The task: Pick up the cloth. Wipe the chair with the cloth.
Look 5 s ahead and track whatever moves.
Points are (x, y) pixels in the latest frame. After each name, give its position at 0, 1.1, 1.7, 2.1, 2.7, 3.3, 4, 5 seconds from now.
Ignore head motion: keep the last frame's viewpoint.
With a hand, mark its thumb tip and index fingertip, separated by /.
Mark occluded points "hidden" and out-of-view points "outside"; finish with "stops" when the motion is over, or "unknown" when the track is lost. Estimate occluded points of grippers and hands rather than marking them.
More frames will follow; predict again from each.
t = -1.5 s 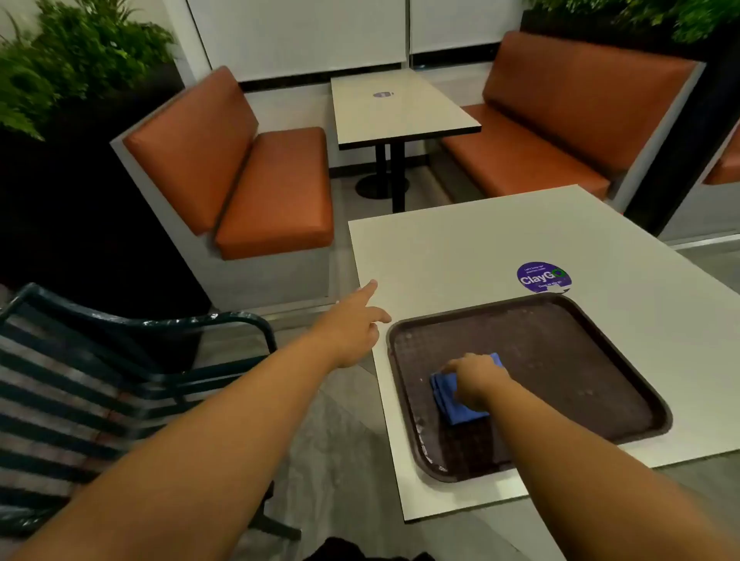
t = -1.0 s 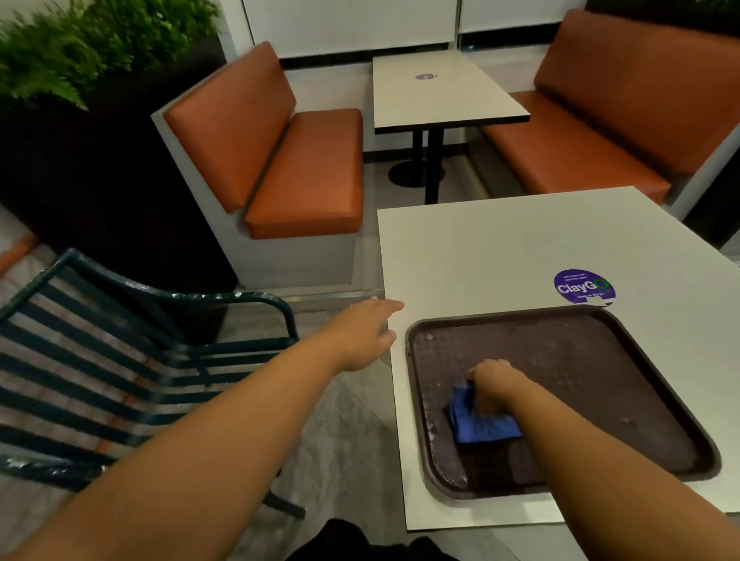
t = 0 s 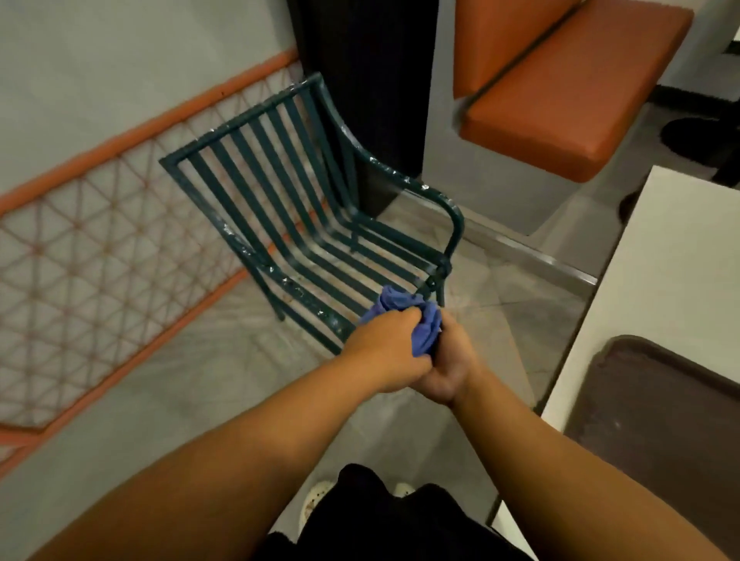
blue cloth: (410, 315) (342, 308) (329, 310) (342, 323) (342, 337) (350, 360) (345, 346) (325, 304)
left hand: (430, 353)/(419, 333) (295, 310)/(302, 303) (305, 310)/(311, 311) (310, 306)/(311, 312) (325, 309)/(311, 313) (325, 309)/(312, 315) (326, 309)/(312, 314) (294, 308)/(291, 298)
right hand: (415, 302)/(382, 304) (338, 318)/(344, 301) (322, 326)/(327, 304) (340, 329)/(348, 312) (349, 332)/(356, 320) (355, 353)/(355, 351) (355, 335)/(347, 327) (319, 321)/(324, 298)

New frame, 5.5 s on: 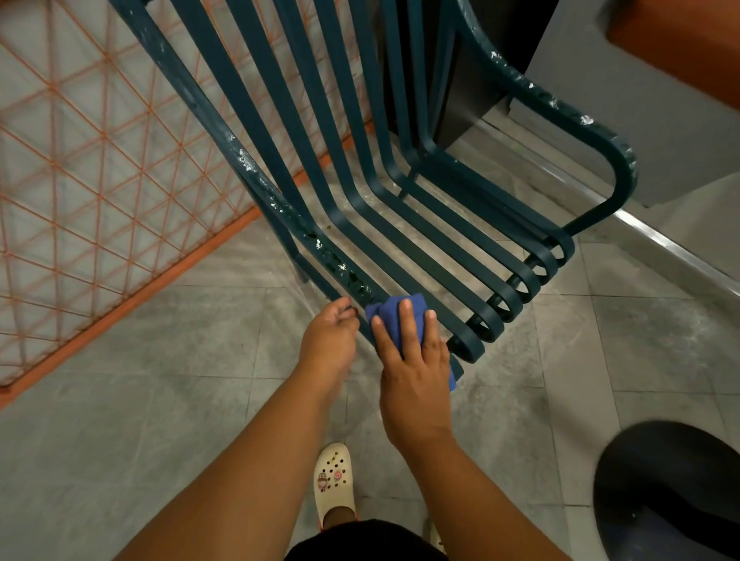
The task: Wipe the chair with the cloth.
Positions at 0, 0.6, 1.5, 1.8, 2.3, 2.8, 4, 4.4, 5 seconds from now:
blue cloth: (401, 320) (406, 315) (368, 290) (375, 290) (354, 280) (359, 291) (339, 250) (338, 253) (321, 248)
left hand: (354, 317)/(352, 294) (347, 305)/(339, 278) (314, 268)/(325, 266) (309, 265)/(322, 266) (301, 262)/(316, 267) (302, 256)/(320, 260) (294, 234)/(319, 243) (269, 223)/(287, 234) (269, 228)/(291, 240)
right hand: (392, 371)/(382, 315) (392, 351)/(401, 302) (361, 324)/(353, 275) (371, 315)/(375, 269) (353, 315)/(343, 263) (361, 333)/(344, 290) (335, 265)/(348, 227) (334, 283)/(338, 232) (324, 289)/(299, 241)

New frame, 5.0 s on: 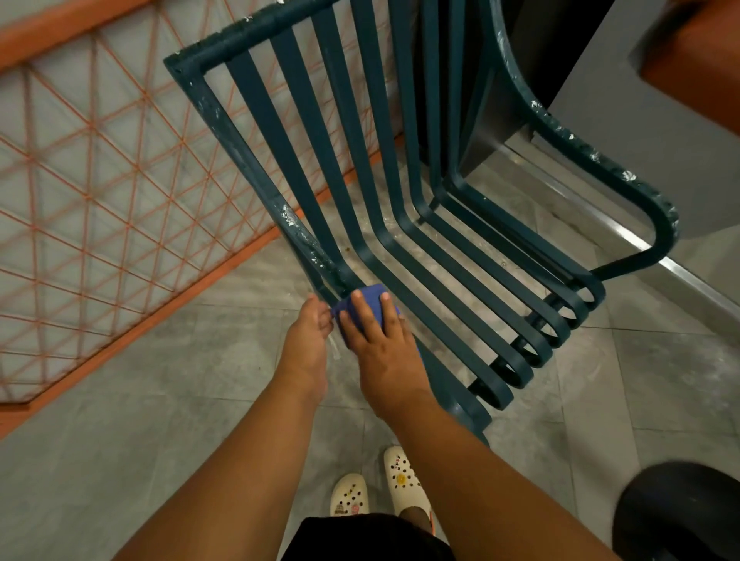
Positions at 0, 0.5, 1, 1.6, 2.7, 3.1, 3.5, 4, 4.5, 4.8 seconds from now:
blue cloth: (364, 309) (361, 307) (365, 315) (365, 308) (331, 275) (326, 271) (321, 257) (360, 310) (349, 285) (310, 230)
left hand: (317, 294)/(333, 298) (305, 291)/(323, 295) (301, 272)/(322, 277) (302, 271)/(317, 280) (271, 263)/(289, 272) (275, 257)/(295, 265) (275, 254)/(296, 262) (282, 256)/(300, 264) (279, 253)/(299, 263) (269, 261)/(290, 269)
right hand: (366, 350)/(343, 303) (367, 347)/(344, 301) (377, 359)/(348, 312) (359, 325)/(372, 294) (343, 317)/(314, 273) (337, 310)/(314, 261) (315, 266)/(324, 241) (349, 278)/(342, 293) (350, 318)/(351, 261) (307, 238)/(324, 204)

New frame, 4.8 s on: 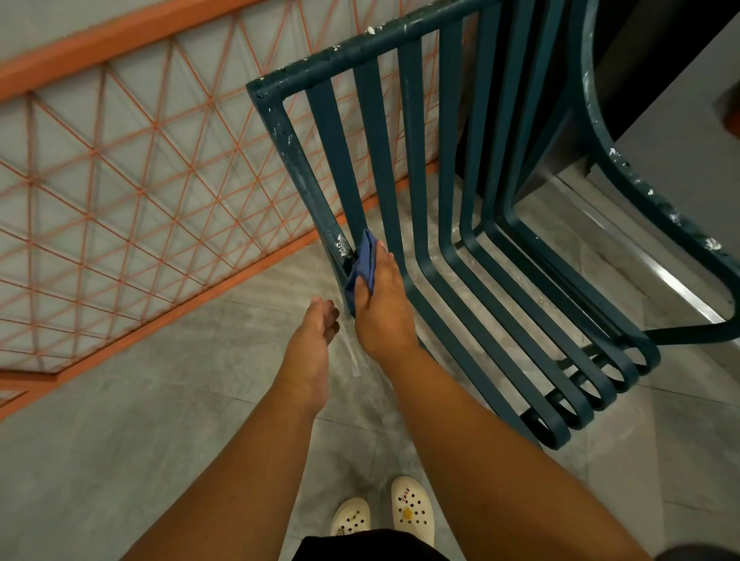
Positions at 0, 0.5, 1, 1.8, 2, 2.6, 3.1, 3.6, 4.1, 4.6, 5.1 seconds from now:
blue cloth: (363, 265) (364, 291) (366, 286) (351, 270) (336, 243) (339, 247) (335, 246) (338, 249) (353, 282) (347, 266) (392, 345)
left hand: (320, 296)/(335, 301) (305, 279)/(323, 280) (255, 117)/(217, 93) (244, 72)/(264, 92) (245, 78)/(258, 82) (252, 83)/(250, 73) (259, 96)/(250, 68) (264, 100)/(257, 81) (259, 106)/(249, 79) (258, 109)/(241, 71) (254, 122)/(240, 66)
right hand: (360, 275)/(380, 239) (368, 325)/(367, 271) (366, 302)/(379, 250) (357, 300)/(360, 252) (339, 283)/(336, 222) (340, 280)/(352, 221) (326, 245)/(342, 228) (328, 256)/(354, 242) (348, 292)/(373, 272) (339, 285)/(352, 267) (386, 356)/(397, 331)

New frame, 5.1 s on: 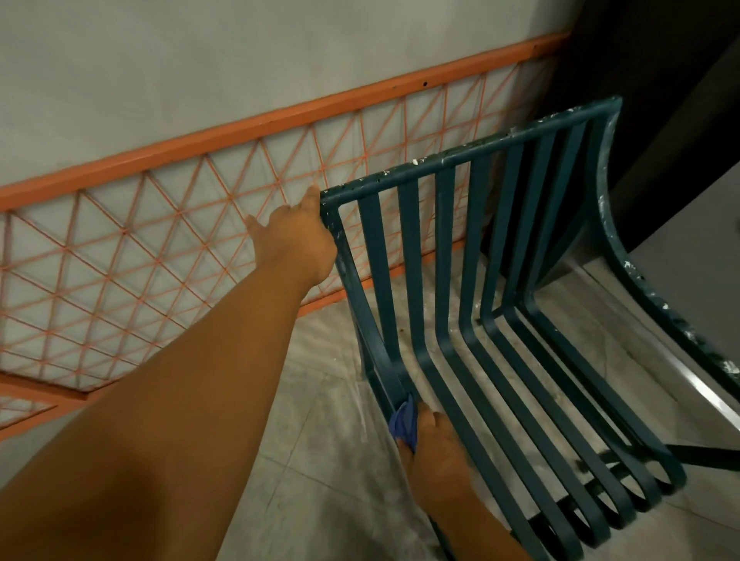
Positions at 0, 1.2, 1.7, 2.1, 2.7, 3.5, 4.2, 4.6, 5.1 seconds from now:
blue cloth: (404, 422) (342, 261) (356, 295) (348, 286) (342, 249) (331, 204) (318, 201) (338, 188) (315, 195)
left hand: (315, 224)/(311, 182) (303, 216)/(313, 180) (303, 217)/(313, 179) (300, 215)/(311, 179) (298, 218)/(312, 176) (306, 206)/(303, 175) (282, 189)/(280, 177) (268, 182)/(265, 169) (270, 167)/(275, 160)
right hand: (396, 432)/(410, 409) (333, 293)/(340, 240) (354, 337)/(346, 279) (348, 294)/(360, 257) (329, 280)/(332, 237) (315, 237)/(309, 200) (314, 206)/(314, 196) (335, 170)/(332, 167) (313, 215)/(311, 201)

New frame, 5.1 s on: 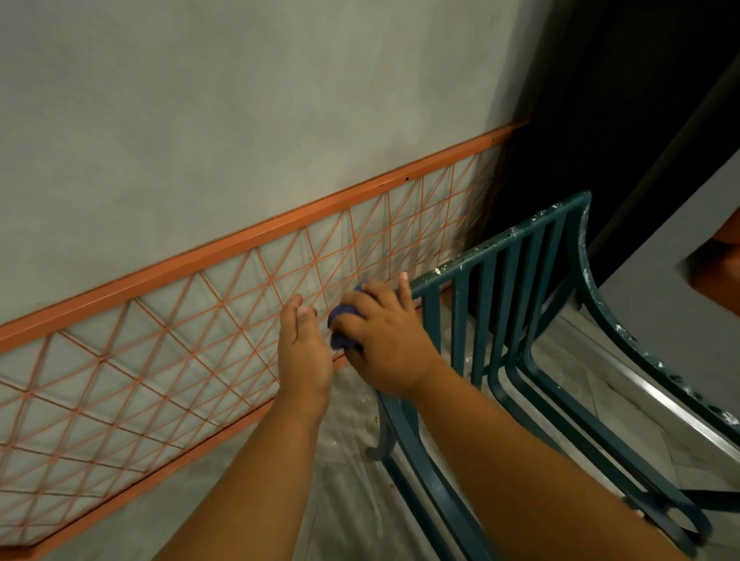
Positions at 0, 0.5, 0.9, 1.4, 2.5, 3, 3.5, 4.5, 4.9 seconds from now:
blue cloth: (345, 323) (357, 304) (371, 298) (383, 298) (447, 238) (467, 249) (454, 254) (465, 244) (461, 262)
left hand: (301, 305)/(297, 290) (307, 287)/(311, 274) (321, 275)/(323, 262) (332, 264)/(328, 252) (391, 233)/(382, 220) (400, 235)/(393, 221) (408, 243)/(402, 234) (403, 238)/(403, 233) (397, 237)/(399, 230)
right hand: (346, 345)/(340, 329) (342, 344)/(330, 314) (369, 332)/(347, 306) (395, 332)/(368, 308) (437, 247)/(444, 225) (417, 263)/(416, 273) (417, 287)/(408, 277) (447, 258)/(437, 256) (410, 286)/(399, 284)

